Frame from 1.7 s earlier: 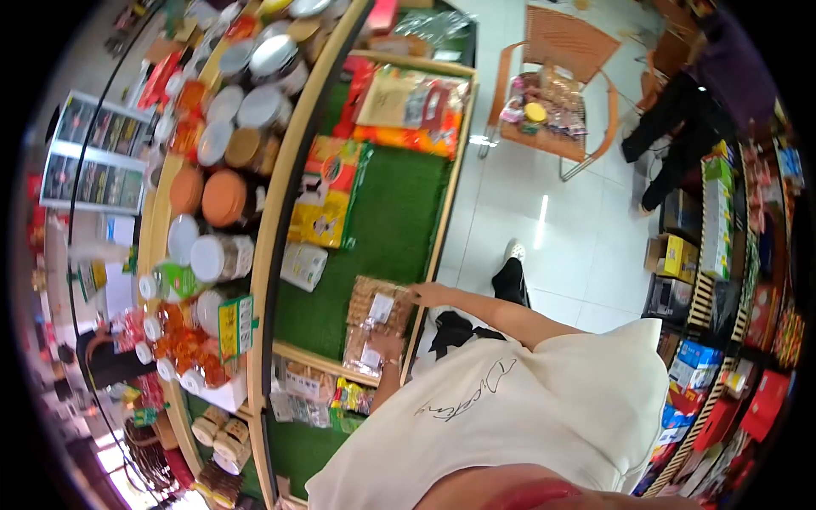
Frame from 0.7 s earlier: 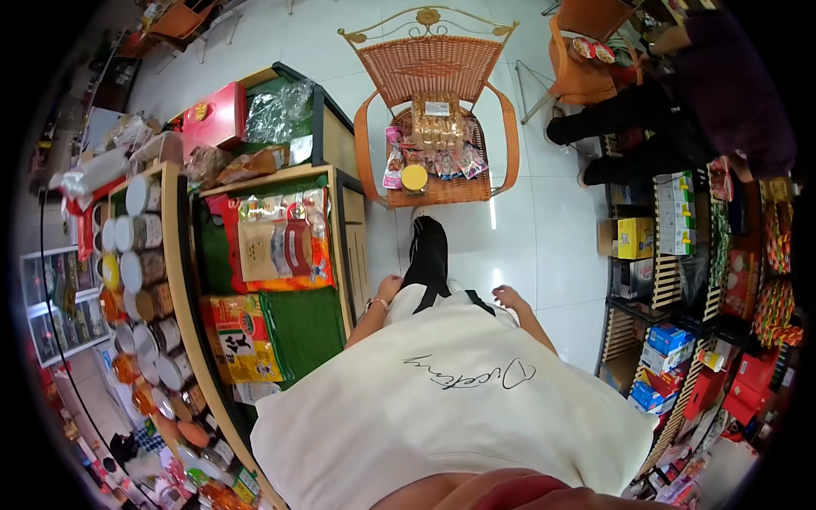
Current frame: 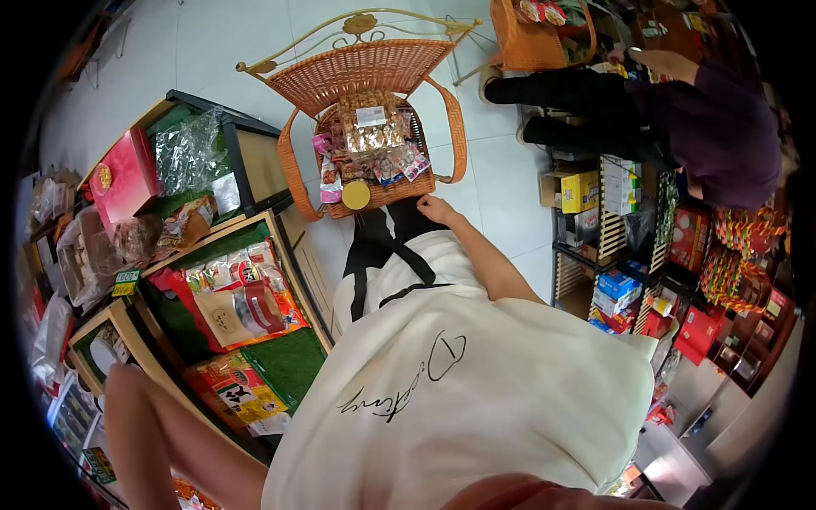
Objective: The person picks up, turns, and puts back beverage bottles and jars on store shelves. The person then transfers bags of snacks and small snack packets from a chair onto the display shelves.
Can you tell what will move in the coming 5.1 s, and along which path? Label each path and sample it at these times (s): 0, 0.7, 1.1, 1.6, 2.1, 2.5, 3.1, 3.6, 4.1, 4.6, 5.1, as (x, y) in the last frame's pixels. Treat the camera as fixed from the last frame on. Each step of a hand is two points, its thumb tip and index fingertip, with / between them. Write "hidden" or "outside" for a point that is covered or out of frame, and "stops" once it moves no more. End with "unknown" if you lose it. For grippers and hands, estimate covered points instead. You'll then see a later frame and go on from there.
clear bag of brown pastries with white label: (371, 124) (371, 124) (370, 124) (374, 182) (444, 328) (447, 362) (379, 411) (363, 416) (345, 428) (334, 413) (321, 404)
right hand: (419, 207)/(421, 204) (409, 138)/(411, 136) (383, 119)/(389, 110) (407, 175)/(393, 149) (467, 333)/(446, 317) (459, 369)/(436, 358) (383, 422)/(366, 411) (365, 424)/(349, 414) (338, 432)/(332, 419) (327, 426)/(326, 413) (325, 397)/(308, 395)

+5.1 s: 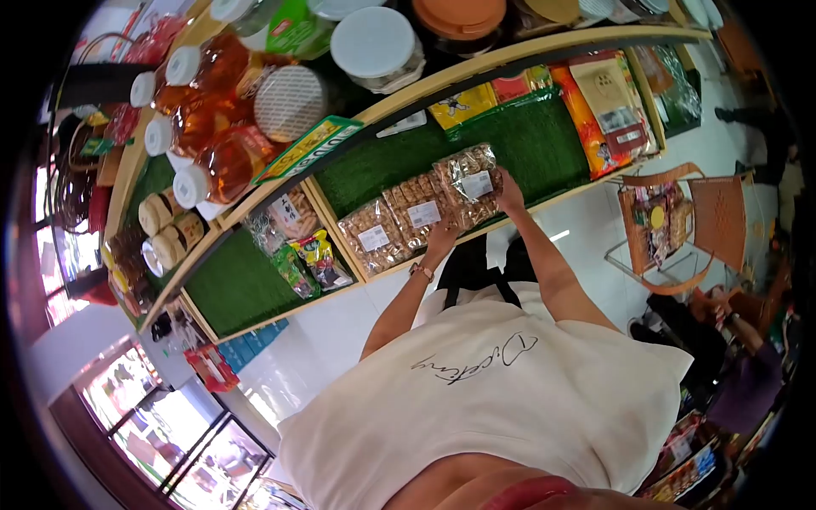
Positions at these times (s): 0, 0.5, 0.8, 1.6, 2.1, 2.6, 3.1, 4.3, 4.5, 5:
clear bag of brown pastries with white label: (681, 219) (681, 219) (681, 219) (681, 219) (681, 219) (681, 219) (682, 222) (651, 278) (619, 311) (568, 314)
left hand: (460, 227)/(452, 215) (476, 232)/(469, 223) (480, 237)/(476, 237) unknown
right hand: (495, 192)/(498, 166) (499, 194)/(503, 176) (530, 197)/(528, 177) unknown

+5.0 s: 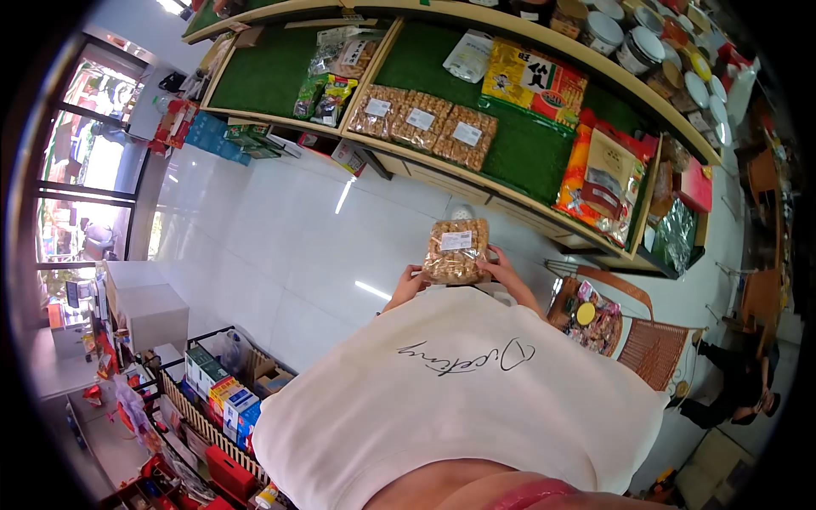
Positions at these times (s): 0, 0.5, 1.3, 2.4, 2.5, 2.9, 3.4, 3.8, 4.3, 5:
clear bag of brown pastries with white label: (465, 136) (465, 136) (465, 136) (469, 137) (467, 131) (478, 122) (450, 72) (443, 79) stops
clear bag of brown pastries with white label: (456, 249) (429, 138) (398, 66) stops
small white pouch: (469, 56) (469, 56) hidden (466, 73) (471, 75) (474, 59) (489, 61) (501, 64) (516, 67) (516, 67)
left hand: (427, 271)/(423, 268) (402, 157)/(398, 159) (377, 70)/(380, 68) (454, 69)/(451, 57) (463, 62)/(455, 57) (459, 42)/(462, 43) (449, 44)/(453, 41) (440, 61)/(448, 53) (434, 62)/(436, 51) (481, 205)/(477, 206)
right hand: (477, 262)/(486, 246) (449, 148)/(461, 143) (412, 71)/(428, 62) (472, 142)/(494, 160) (466, 135)/(490, 153) (469, 126)/(487, 145) (451, 70)/(477, 79) (452, 81)/(471, 93) (455, 101)/(463, 112) (454, 376)/(453, 377)

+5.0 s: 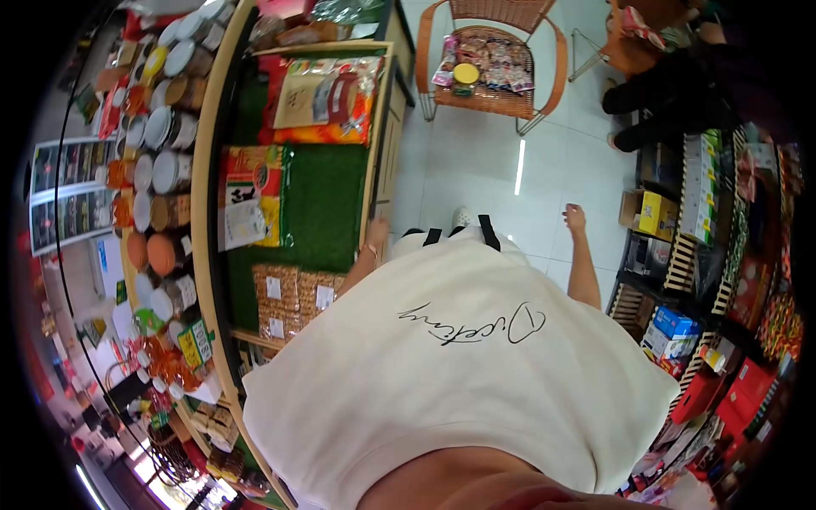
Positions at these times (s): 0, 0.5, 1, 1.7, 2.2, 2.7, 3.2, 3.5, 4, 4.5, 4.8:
clear jar with gold lid: (465, 75) (465, 75) (465, 75) (465, 72) (465, 82) (459, 109) (499, 277) (503, 349) (414, 444) (398, 480) (396, 508)
left hand: (387, 220)/(389, 222) (428, 145)/(427, 147) (425, 83)/(424, 86) (465, 61)/(451, 45) (475, 68)/(457, 56) (476, 98)/(433, 103) (553, 292)/(485, 330) (544, 371)/(491, 395) (433, 458)/(407, 481) (411, 489)/(397, 501) outside
right hand: (566, 204)/(567, 204) (534, 192)/(537, 190) (492, 77)/(492, 78) (482, 64)/(481, 62) (482, 81)/(472, 71) (487, 110)/(441, 89) (546, 272)/(464, 276) (536, 353)/(469, 363) (427, 458)/(379, 465) (404, 493)/(374, 499) outside

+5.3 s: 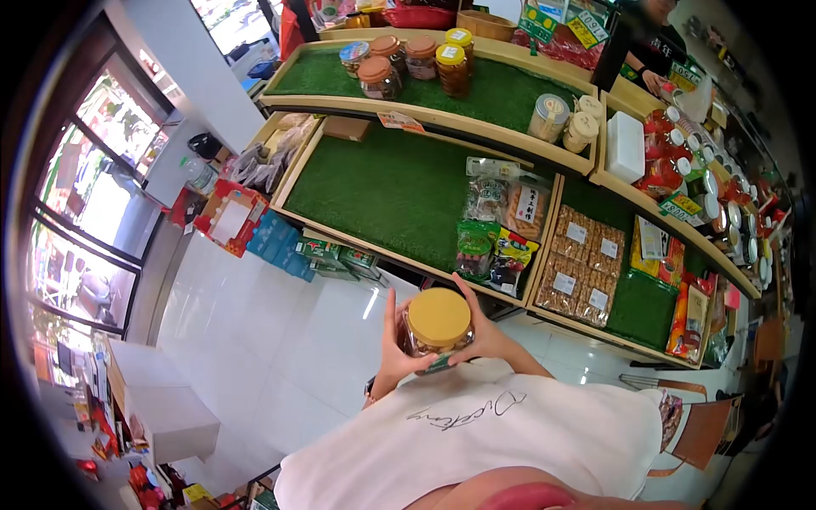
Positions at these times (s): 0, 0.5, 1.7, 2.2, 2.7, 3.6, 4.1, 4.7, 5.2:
clear jar with gold lid: (437, 324) (466, 187) (515, 104) stops
left hand: (439, 355)/(392, 291) (463, 206)/(462, 154) (475, 263)/(489, 257) (536, 350)/(536, 353) (559, 348)/(558, 345) (633, 366)/(630, 365) (677, 402)/(674, 403) (678, 406)/(677, 403) (676, 413)/(674, 410)
right hand: (448, 364)/(459, 276) (471, 212)/(496, 146) (408, 432)/(405, 433) (435, 425)/(433, 425) (507, 452)/(502, 451) (573, 456)/(569, 456) (649, 461)/(645, 462) (664, 429)/(659, 430) (677, 420)/(670, 422)

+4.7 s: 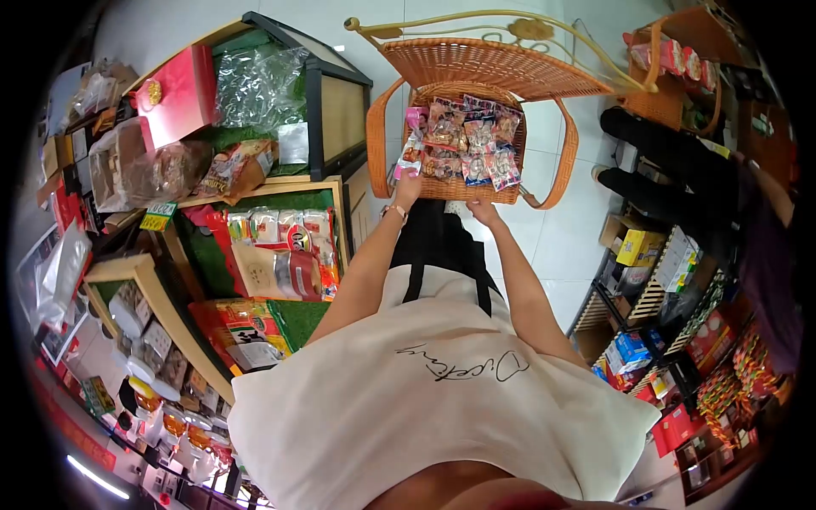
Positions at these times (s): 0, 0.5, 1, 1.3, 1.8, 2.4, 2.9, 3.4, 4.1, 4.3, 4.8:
small orange-pink snack packet: (445, 125) (445, 121) (455, 144) (460, 187) (456, 353) (468, 435) (458, 449) (418, 464) (377, 450) (367, 443) (366, 424)
left hand: (420, 177)/(415, 170) (437, 135)/(431, 136) (439, 165)/(442, 163) (460, 242)/(459, 232) (484, 380)/(487, 361) (484, 445)/(489, 434) (470, 455)/(473, 447) (427, 470)/(427, 462) (384, 459)/(383, 453) (374, 448)/(373, 444) (368, 429)/(368, 427)
right hand: (466, 200)/(469, 199) (451, 141)/(456, 142) (459, 160)/(456, 167) (475, 216)/(470, 200) (479, 362)/(474, 355) (481, 443)/(481, 436) (467, 457)/(466, 451) (423, 469)/(424, 464) (382, 455)/(384, 450) (372, 451)/(373, 446) (382, 423)/(383, 419)

